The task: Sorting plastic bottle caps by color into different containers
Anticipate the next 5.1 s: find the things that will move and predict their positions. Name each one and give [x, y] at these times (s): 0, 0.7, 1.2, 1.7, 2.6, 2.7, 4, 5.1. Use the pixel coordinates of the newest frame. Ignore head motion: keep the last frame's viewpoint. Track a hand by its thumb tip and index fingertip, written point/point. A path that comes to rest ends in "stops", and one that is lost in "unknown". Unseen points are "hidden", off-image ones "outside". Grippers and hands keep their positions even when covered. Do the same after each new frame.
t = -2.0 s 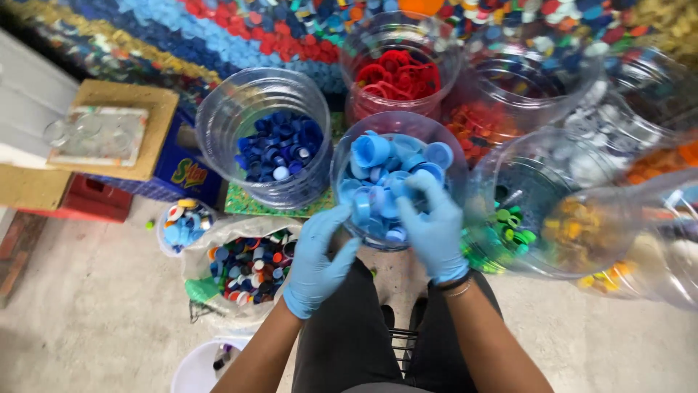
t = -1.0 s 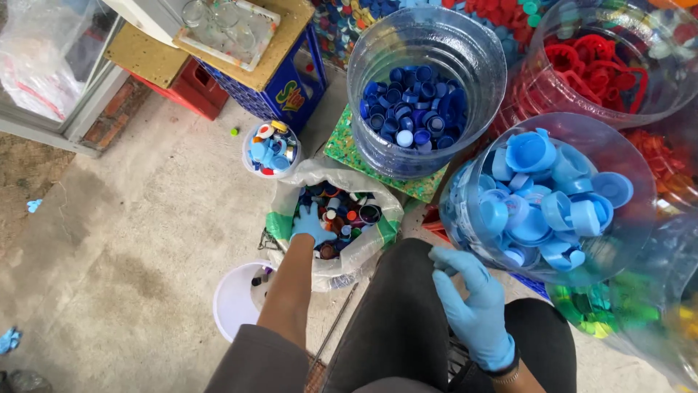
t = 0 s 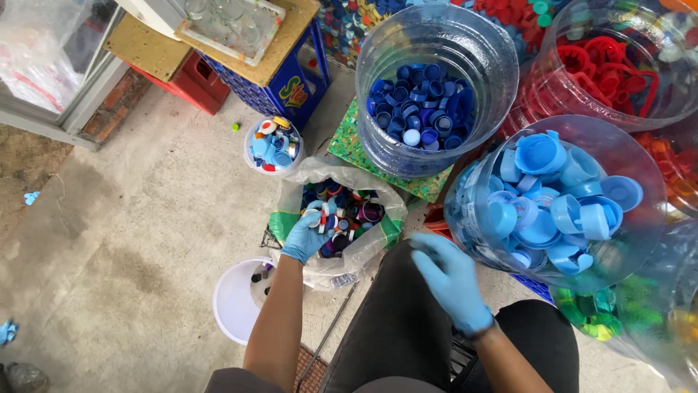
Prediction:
light blue bottle cap: hidden [342, 214] [352, 215] [611, 221] hidden hidden hidden hidden
dark blue bottle cap: hidden hidden hidden [354, 221] [354, 218] [353, 215] [427, 119] hidden
bunch of white bottle caps: [321, 221] [323, 229] [330, 228] [336, 218] [328, 223] [327, 223] [339, 226] [344, 228]
left hand: [317, 215]/[321, 207] [324, 217]/[332, 206] [326, 216]/[335, 206] [326, 211]/[341, 198] [319, 212]/[329, 202] [318, 213]/[329, 203] [328, 213]/[343, 202] [332, 212]/[350, 203]
right hand: [416, 258]/[414, 239] [340, 221]/[338, 204] [349, 222]/[347, 206] [594, 241]/[619, 199] [352, 227]/[354, 206] [352, 225]/[355, 205] [422, 130]/[432, 93] [409, 143]/[410, 141]

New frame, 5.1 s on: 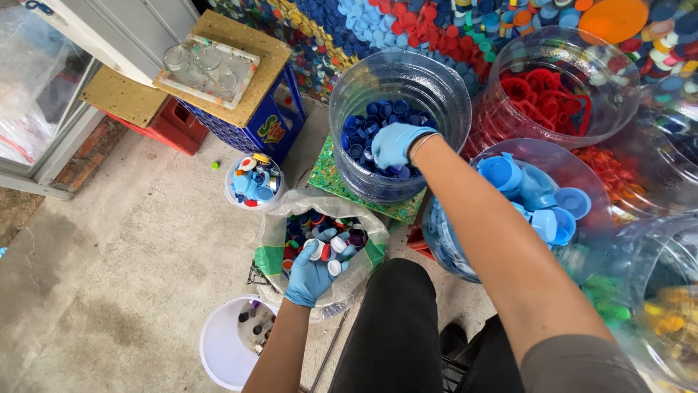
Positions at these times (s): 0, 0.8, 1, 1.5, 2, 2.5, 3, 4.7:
bunch of white bottle caps: [328, 253] [341, 254] [342, 257] [346, 262] [348, 256] [372, 253] [331, 253] outside
red bottle cap: [325, 252] [339, 253] [339, 255] [342, 259] [338, 248] [334, 247] hidden hidden
left hand: [316, 239]/[333, 229] [319, 232]/[344, 226] [320, 234]/[344, 228] [325, 237]/[349, 232] [323, 232]/[341, 228] [311, 231]/[334, 229] [305, 232]/[333, 236] unknown
right hand: [384, 169]/[384, 167] [524, 222]/[529, 185] [400, 267]/[393, 241] [354, 262]/[351, 244] [344, 271]/[347, 252] [373, 248]/[362, 233] [329, 250]/[322, 235] outside

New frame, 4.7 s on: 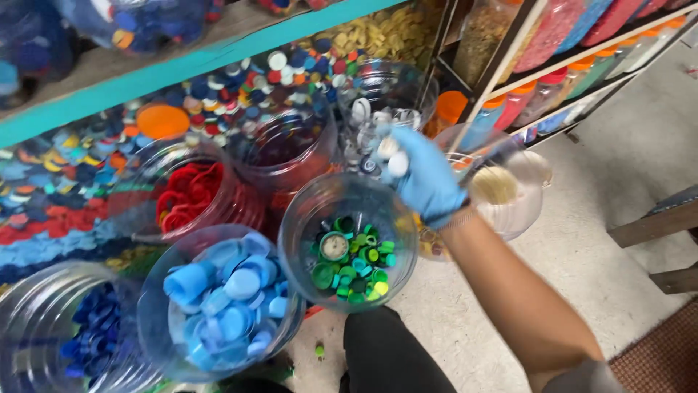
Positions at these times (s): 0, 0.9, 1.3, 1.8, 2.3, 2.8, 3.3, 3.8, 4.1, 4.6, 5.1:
red bottle cap: hidden outside outside outside [188, 342] hidden hidden hidden hidden hidden hidden
translucent blue bottle cap: hidden hidden hidden hidden outside outside outside [251, 347] [265, 300] stops
right hand: [398, 131]/[380, 128] [392, 90]/[378, 84] outside outside [198, 349]/[197, 344] [207, 197]/[209, 187] [179, 359]/[165, 346] outside [242, 343]/[221, 313] outside outside

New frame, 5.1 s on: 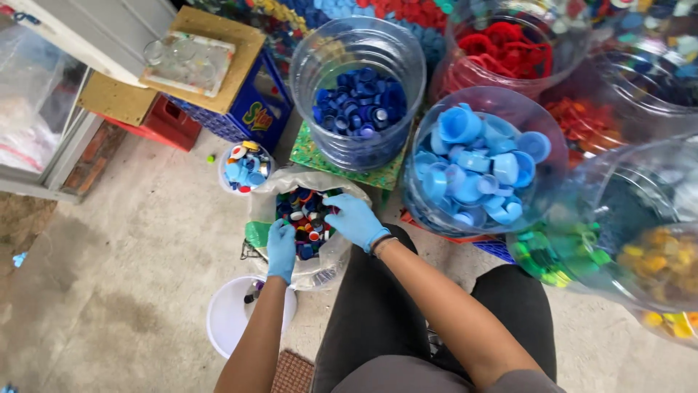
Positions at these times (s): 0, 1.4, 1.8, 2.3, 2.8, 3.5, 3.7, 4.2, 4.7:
navy bottle cap: hidden hidden hidden hidden hidden [312, 169] [336, 96] hidden hidden
white and red bottle caps: hidden hidden hidden [303, 209] [304, 228] [298, 230] [302, 229] [299, 220] [305, 202]
left hand: [294, 226]/[282, 219] [305, 225]/[302, 213] [312, 210]/[304, 196] [316, 213]/[306, 198] [296, 210]/[295, 205] [281, 212]/[292, 210] [286, 217]/[290, 209] [278, 208]/[291, 204] [276, 207]/[291, 204]
right hand: [327, 219]/[323, 203] [330, 203]/[326, 199] [302, 206]/[307, 198] [312, 199]/[313, 205] [316, 189]/[319, 202] [312, 162]/[306, 153] [327, 99]/[324, 78] [299, 216]/[290, 200] [299, 205]/[305, 198]

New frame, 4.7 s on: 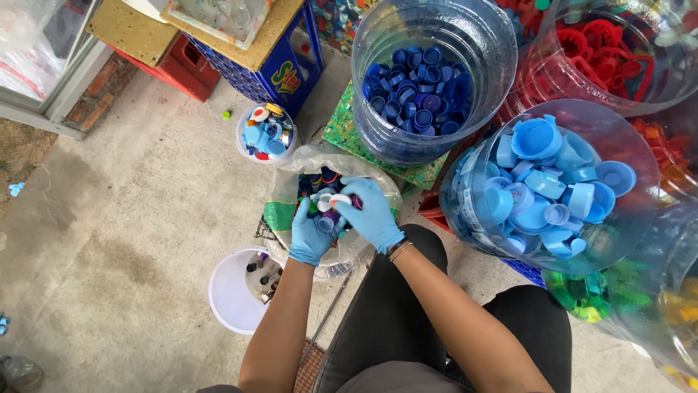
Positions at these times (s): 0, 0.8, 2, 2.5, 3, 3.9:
white and red bottle caps: [341, 200] [328, 207] [335, 205] [336, 211] [339, 208] [351, 213]
green bottle cap: [312, 209] hidden [324, 214] stops
left hand: [302, 195]/[319, 194] [310, 201]/[325, 197] [318, 203]/[339, 199] [321, 200]/[338, 201] [330, 198]/[335, 200] [342, 208]/[338, 199]
right hand: [334, 203]/[341, 195] [325, 214]/[330, 206] [337, 213]/[341, 205] [335, 226]/[334, 206] [340, 215]/[339, 200] [341, 220]/[343, 203]

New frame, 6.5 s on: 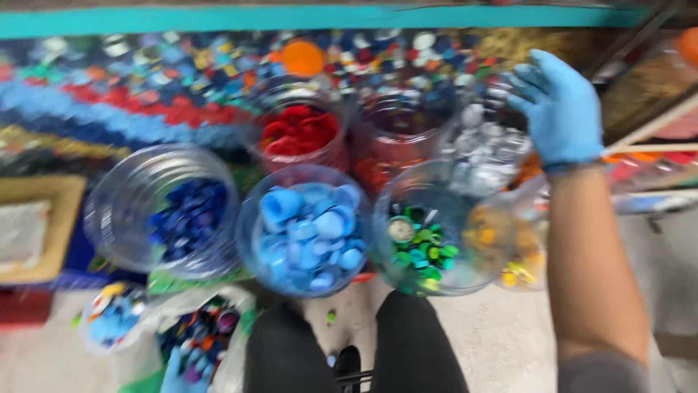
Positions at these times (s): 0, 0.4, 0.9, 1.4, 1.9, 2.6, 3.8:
purple bottle cap: hidden [186, 370] [182, 372] [187, 354] hidden hidden hidden
green bottle cap: hidden [168, 369] [154, 370] [167, 366] [215, 347] [313, 307] hidden
deep blue bottle cap: hidden hidden hidden [162, 375] [167, 371] [178, 353] hidden
right hand: [546, 68]/[530, 61] [290, 298]/[271, 275] [182, 386]/[176, 361] [190, 367]/[181, 345] [181, 362]/[187, 358] [318, 326]/[310, 297] [444, 253]/[449, 235]

